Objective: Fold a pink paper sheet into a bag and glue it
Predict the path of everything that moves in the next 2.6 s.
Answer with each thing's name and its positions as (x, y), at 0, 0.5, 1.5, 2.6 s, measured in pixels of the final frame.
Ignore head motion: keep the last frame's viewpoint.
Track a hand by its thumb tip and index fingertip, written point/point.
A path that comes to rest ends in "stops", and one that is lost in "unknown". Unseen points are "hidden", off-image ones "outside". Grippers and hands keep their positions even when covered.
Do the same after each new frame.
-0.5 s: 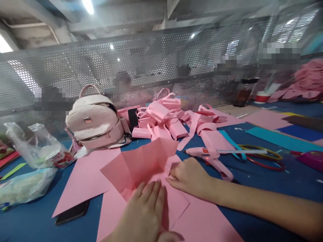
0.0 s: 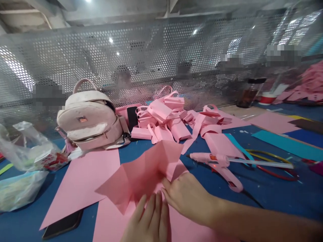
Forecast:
creased pink paper sheet: (144, 180) (142, 177) (135, 163) (151, 191)
left hand: (163, 220)/(165, 203) (168, 231)/(166, 215) (127, 178)/(138, 170) (142, 204)/(138, 194)
right hand: (169, 191)/(164, 178) (166, 202)/(159, 193) unknown

